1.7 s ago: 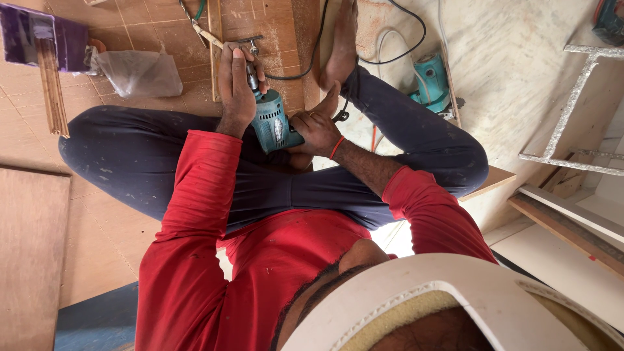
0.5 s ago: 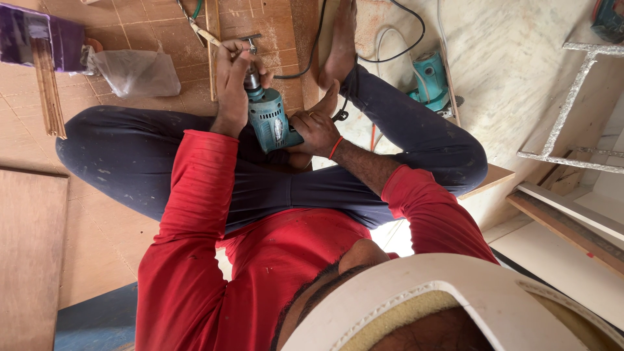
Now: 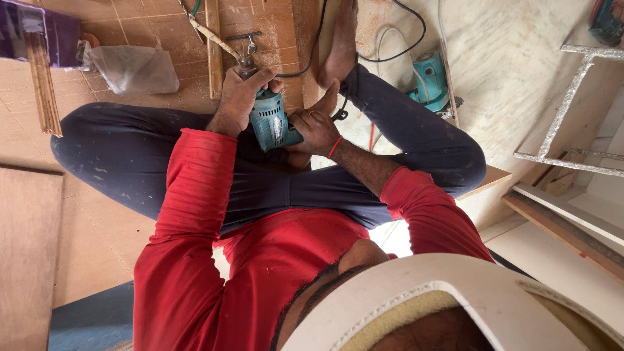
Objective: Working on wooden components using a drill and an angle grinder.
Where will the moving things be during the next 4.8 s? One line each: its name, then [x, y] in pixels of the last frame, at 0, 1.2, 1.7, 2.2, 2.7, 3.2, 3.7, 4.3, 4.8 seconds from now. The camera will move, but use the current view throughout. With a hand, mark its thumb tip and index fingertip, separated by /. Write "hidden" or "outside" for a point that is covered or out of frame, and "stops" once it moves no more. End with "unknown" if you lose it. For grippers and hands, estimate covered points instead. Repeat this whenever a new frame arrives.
teal electric drill: [270, 119] [282, 120] [282, 118] [283, 120] [289, 134] [285, 128] [285, 120] stops
chuck key tied to green cord: [250, 39] [250, 39] [250, 39] [250, 39] [250, 39] [276, 60] [296, 68] [297, 73] [295, 76]
left hand: [275, 69]/[272, 79] [283, 68]/[275, 78] [283, 64]/[278, 74] [284, 65]/[280, 75] [308, 118]/[308, 110] [299, 100]/[296, 82] [282, 74]/[288, 70] [293, 88]/[277, 65] [281, 80]/[285, 74]
right hand: [283, 146]/[291, 118] [296, 147]/[302, 118] [294, 147]/[299, 116] [294, 150]/[299, 115] [279, 55]/[278, 45] [276, 52]/[283, 49] [308, 70]/[311, 68] [298, 74]/[303, 73] [295, 82]/[307, 53]

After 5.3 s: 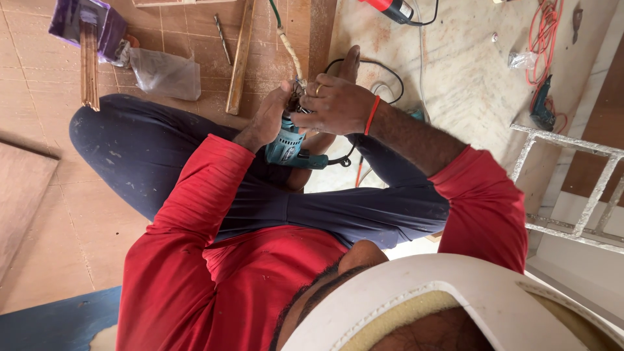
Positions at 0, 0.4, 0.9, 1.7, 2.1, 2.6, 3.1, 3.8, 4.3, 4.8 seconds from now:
teal electric drill: [288, 141] [288, 144] [288, 142] [291, 144] [308, 136] [314, 134] [297, 97] [292, 69] [304, 76] [304, 76]
chuck key tied to green cord: [301, 98] [299, 96] [297, 94] [301, 92] [323, 86] [349, 78] [325, 83] [321, 78] [344, 73] [344, 73]
red and black angle grinder: [390, 7] [390, 7] [390, 7] [390, 7] [390, 7] [390, 7] [390, 7] [390, 7] [390, 7] outside
left hand: [286, 83]/[304, 105] [290, 93]/[304, 89] [284, 86]/[299, 103] [287, 85]/[302, 107] [290, 73]/[310, 73] [291, 56]/[307, 72] [297, 59]/[275, 36] [304, 67]/[291, 57] [288, 61]/[288, 61] [289, 64]/[295, 59]
right hand: [305, 127]/[300, 113] [288, 135]/[312, 119] [288, 131]/[301, 117] [287, 127]/[298, 116] [307, 112]/[315, 103] [338, 91]/[349, 63] [283, 107]/[300, 83] [326, 93]/[337, 82] [469, 30]/outside outside

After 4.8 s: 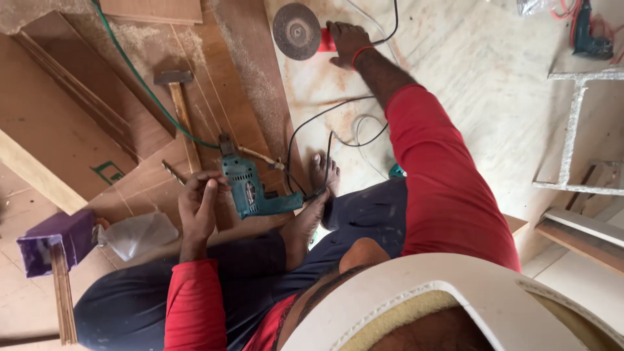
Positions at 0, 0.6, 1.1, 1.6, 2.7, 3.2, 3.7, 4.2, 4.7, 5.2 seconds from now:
red and black angle grinder: [330, 40] [299, 130] [248, 219] [271, 255] hidden [354, 218] [257, 225] [265, 231] [256, 231] [255, 231]
dark coarse grinding disc: [296, 31] [269, 84] [231, 133] hidden hidden hidden [262, 158] [263, 169] [257, 167] [259, 168]
grinder lock nut: [296, 31] hidden hidden hidden hidden hidden [253, 170] [251, 178] [248, 189] [251, 191]
left hand: [213, 182]/[219, 175] [263, 181]/[248, 152] [246, 209]/[205, 178] [273, 231]/[242, 199] [286, 320]/[249, 312] outside/[234, 329] [238, 208]/[266, 198] [244, 205]/[264, 192] [234, 208]/[257, 197] [232, 209]/[256, 197]
right hand: [331, 62]/[329, 23] [300, 149]/[303, 134] [287, 148]/[280, 162] [268, 127]/[253, 128] outside outside [241, 178]/[232, 161] [243, 211]/[227, 190] [263, 196]/[255, 196] [263, 205]/[245, 200]

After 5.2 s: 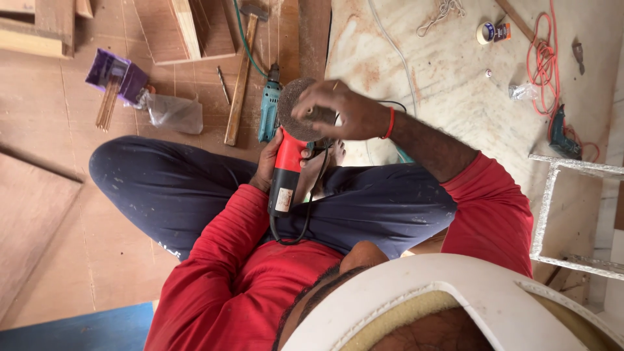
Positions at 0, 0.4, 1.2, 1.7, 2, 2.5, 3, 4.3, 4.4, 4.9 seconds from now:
red and black angle grinder: [290, 156] [289, 156] [294, 158] [293, 159] [273, 142] [253, 135] [252, 129] [216, 112] [211, 112] [354, 116]
dark coarse grinding disc: [305, 108] [303, 108] [308, 112] [297, 113] [334, 62] [345, 58] [317, 88] [284, 106] [279, 116] [215, 230]
left hand: [276, 127]/[302, 126] [276, 127]/[301, 126] [280, 137]/[300, 130] [288, 146]/[277, 119] [274, 143]/[256, 118] [254, 129]/[223, 118] [254, 137]/[221, 124] [249, 123]/[204, 121] [241, 127]/[226, 117] [213, 235]/[193, 219]
right hand: [315, 129]/[302, 115] [311, 128]/[303, 105] [321, 112]/[320, 79] [302, 160]/[292, 75] [322, 119]/[332, 25] [331, 118]/[346, 23] [318, 141]/[309, 51] [304, 148]/[281, 73] [303, 158]/[271, 80] [322, 148]/[298, 133]

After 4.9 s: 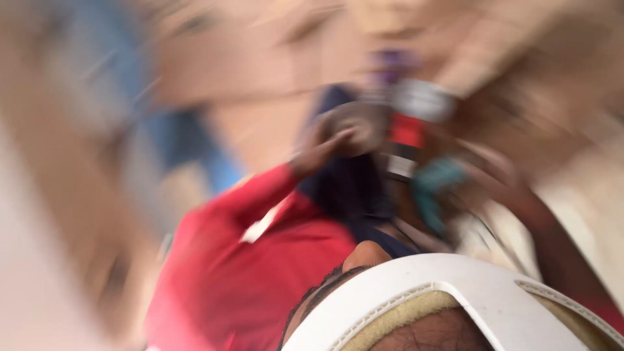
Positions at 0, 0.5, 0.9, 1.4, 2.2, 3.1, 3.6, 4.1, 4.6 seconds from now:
red and black angle grinder: [408, 132] [408, 132] [408, 132] [408, 132] [426, 78] [437, 105] [436, 129] [434, 137] [433, 134]
dark coarse grinding disc: [355, 129] [229, 176] [217, 142] [217, 142] [217, 142] hidden hidden hidden hidden
smooth grey-brown sanding disc: hidden [171, 248] [179, 255] [268, 217] [507, 113] [506, 103] [476, 104] [470, 117] [471, 108]
left hand: [347, 132]/[346, 114] [224, 175]/[215, 182] [174, 227]/[168, 227] [191, 198]/[166, 184] [438, 95]/[427, 69] [449, 106]/[453, 84] [452, 133]/[458, 108] stops
right hand: [468, 170]/[462, 145] [574, 268]/[576, 257] [571, 264]/[577, 255] [574, 233]/[571, 230] [516, 104]/[528, 96] [529, 89]/[533, 79] [488, 93]/[499, 84] [500, 98]/[515, 87] [461, 120]/[470, 107]

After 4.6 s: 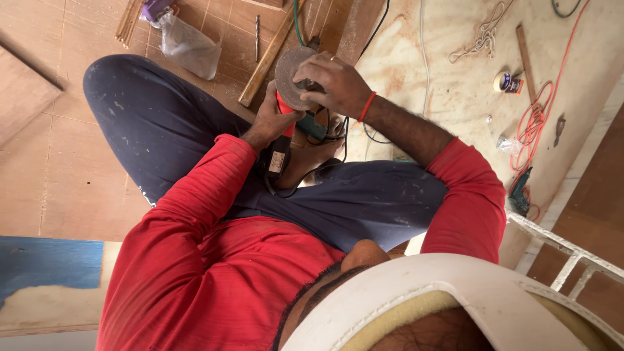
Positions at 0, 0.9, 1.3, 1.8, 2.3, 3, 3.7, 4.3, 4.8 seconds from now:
right hand: [301, 100]/[299, 80] [304, 95]/[306, 71] [307, 100]/[305, 70] [303, 97]/[310, 68] [307, 97]/[311, 70] [315, 94]/[322, 75] [327, 82]/[340, 82] [310, 120]/[308, 45] [311, 120]/[318, 44]

